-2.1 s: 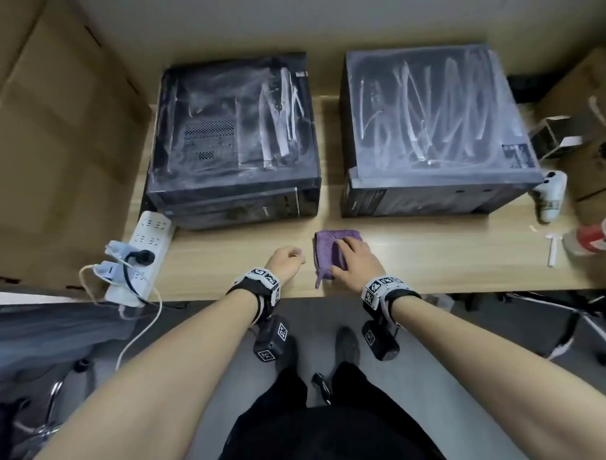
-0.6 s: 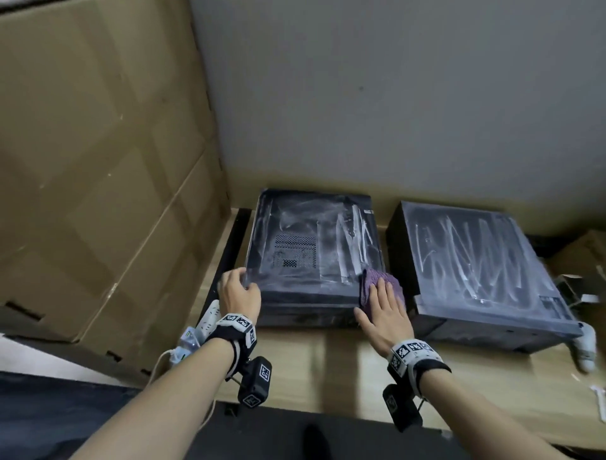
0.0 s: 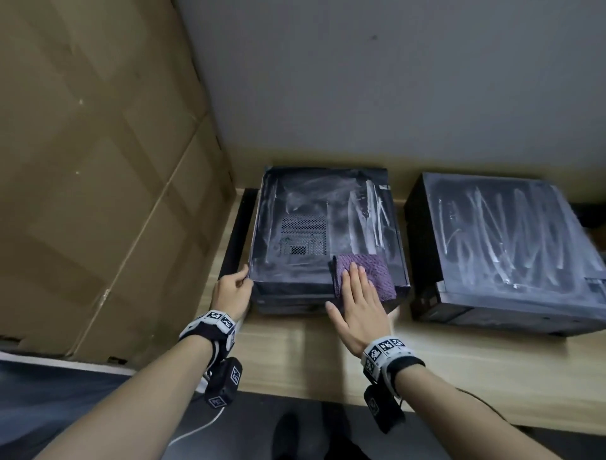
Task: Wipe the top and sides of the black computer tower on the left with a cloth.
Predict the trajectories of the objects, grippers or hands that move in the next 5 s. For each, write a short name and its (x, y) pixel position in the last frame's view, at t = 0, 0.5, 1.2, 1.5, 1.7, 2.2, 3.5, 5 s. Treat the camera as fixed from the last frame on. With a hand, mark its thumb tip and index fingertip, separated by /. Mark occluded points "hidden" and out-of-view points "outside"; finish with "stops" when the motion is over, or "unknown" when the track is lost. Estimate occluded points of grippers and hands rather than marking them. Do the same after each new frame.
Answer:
purple cloth: (365, 276) (305, 271) (380, 269) (331, 267) (304, 266) (384, 273) (259, 253) (319, 270)
left hand: (246, 280)/(246, 265) (249, 274)/(252, 264) (265, 294)/(246, 284) (258, 293)/(246, 276) (256, 291)/(247, 271) (256, 293)/(248, 274) (219, 292)/(218, 267) (252, 271)/(256, 273)
right hand: (330, 302)/(347, 270) (272, 298)/(287, 267) (344, 286)/(363, 263) (295, 294)/(315, 262) (274, 291)/(287, 261) (361, 284)/(375, 263) (250, 270)/(248, 248) (307, 296)/(303, 280)

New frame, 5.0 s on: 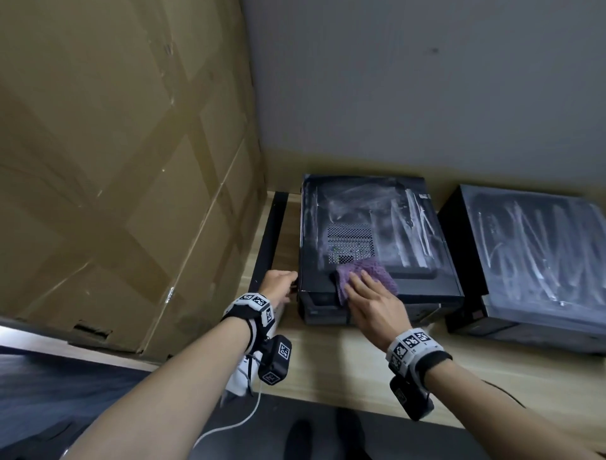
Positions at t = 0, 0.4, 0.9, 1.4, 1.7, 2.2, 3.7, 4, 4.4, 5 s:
purple cloth: (365, 278) (313, 277) (310, 275) (309, 283) (299, 279) (311, 256) (399, 270) (440, 275) (413, 266) (394, 251)
left hand: (295, 275)/(300, 277) (270, 275)/(279, 280) (274, 280)/(281, 283) (273, 287)/(280, 290) (277, 287)/(283, 290) (285, 273)/(292, 276) (318, 282)/(313, 281) (327, 268)/(305, 238) (361, 307)/(352, 262) (352, 302)/(351, 260)
right hand: (353, 303)/(348, 287) (305, 302)/(311, 301) (303, 297)/(309, 296) (311, 296)/(315, 294) (296, 293)/(301, 294) (302, 275)/(300, 252) (381, 292)/(384, 265) (414, 286)/(425, 264) (396, 282)/(399, 260) (367, 268)/(375, 245)

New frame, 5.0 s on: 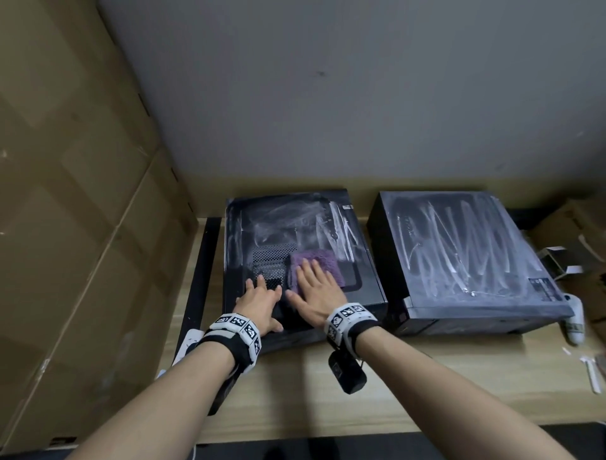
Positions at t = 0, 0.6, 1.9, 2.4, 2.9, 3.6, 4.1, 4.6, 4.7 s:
purple cloth: (315, 268) (369, 286) (340, 205) (348, 236) (357, 283) (345, 219) (336, 191) (271, 191) (257, 191)
left hand: (280, 328)/(277, 284) (270, 325)/(275, 283) (279, 319)/(300, 267) (277, 322)/(300, 267) (278, 319)/(300, 266) (310, 254)/(305, 235) (251, 212)/(242, 208) (224, 221)/(227, 220) (219, 221)/(213, 216)
right hand: (288, 291)/(299, 264) (354, 300)/(358, 280) (334, 212)/(334, 204) (341, 249)/(342, 233) (348, 301)/(350, 279) (336, 230)/(339, 218) (325, 198)/(328, 189) (258, 199)/(260, 190) (245, 198)/(247, 190)

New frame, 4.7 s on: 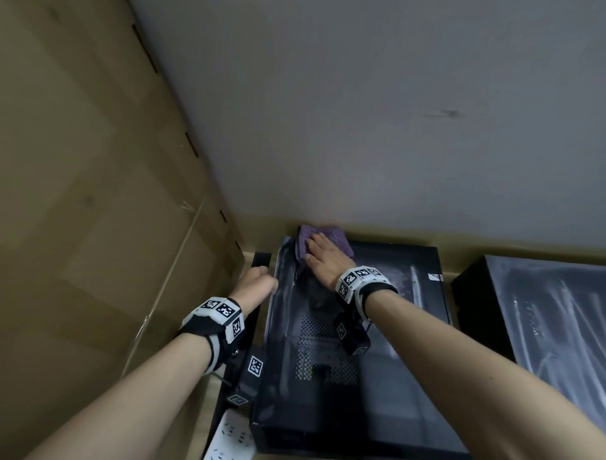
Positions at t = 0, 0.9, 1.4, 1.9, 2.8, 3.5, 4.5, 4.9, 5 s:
purple cloth: (323, 243) (296, 246) (287, 269) (283, 354) (279, 414) (292, 278) (273, 401) (311, 415) (347, 415)
left hand: (275, 291)/(267, 272) (317, 260)/(308, 235) (305, 295)/(298, 265) (303, 392)/(296, 345) (300, 444)/(295, 398) (291, 297)/(303, 272) (279, 433)/(286, 389) (333, 458)/(331, 403) outside/(367, 406)
right hand: (308, 254)/(309, 238) (396, 277)/(403, 257) (394, 273)/(401, 257) (361, 326)/(357, 292) (347, 424)/(327, 379) (362, 384)/(333, 363) (356, 396)/(331, 364) (421, 403)/(393, 367) (446, 417)/(416, 379)

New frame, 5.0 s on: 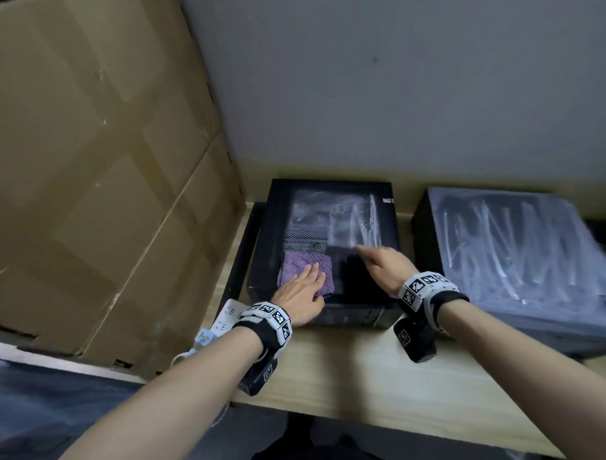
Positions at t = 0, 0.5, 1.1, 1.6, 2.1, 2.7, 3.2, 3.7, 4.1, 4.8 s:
purple cloth: (307, 270) (363, 266) (359, 266) (361, 235) (363, 208) (362, 204) (361, 220) (361, 235) (361, 198) (307, 188)
left hand: (319, 296)/(322, 268) (371, 290)/(381, 265) (279, 224)/(277, 206) (291, 230)/(279, 211) (284, 258)/(277, 212) stops
right hand: (371, 262)/(355, 247) (404, 278)/(392, 264) (344, 266)/(356, 253) (348, 239)/(357, 225) (354, 210)/(359, 197) (341, 217)/(350, 204) (342, 238)/(350, 218) (347, 246)/(350, 229) (344, 210)/(350, 196) (292, 202)/(296, 189)

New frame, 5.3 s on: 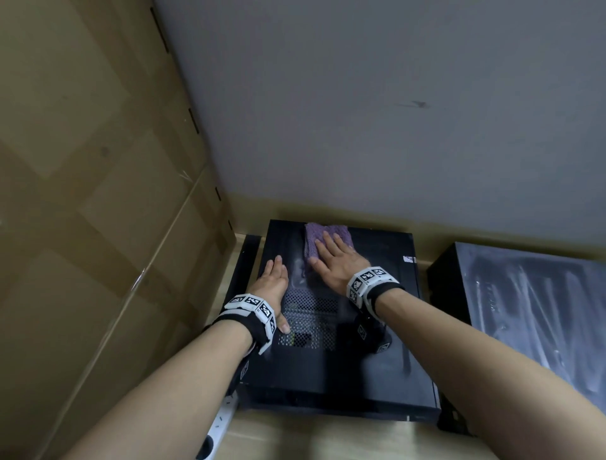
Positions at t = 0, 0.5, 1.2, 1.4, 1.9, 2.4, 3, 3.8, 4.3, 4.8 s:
purple cloth: (329, 242) (387, 252) (323, 252) (368, 262) (378, 285) (379, 304) (371, 327) (354, 252) (353, 328) (335, 265)
right hand: (312, 259)/(319, 240) (366, 266)/(378, 251) (311, 270)/(317, 246) (353, 280)/(361, 258) (360, 304)/(368, 279) (363, 329)/(366, 295) (354, 355)/(357, 316) (339, 272)/(343, 248) (339, 355)/(339, 318) (318, 284)/(322, 261)

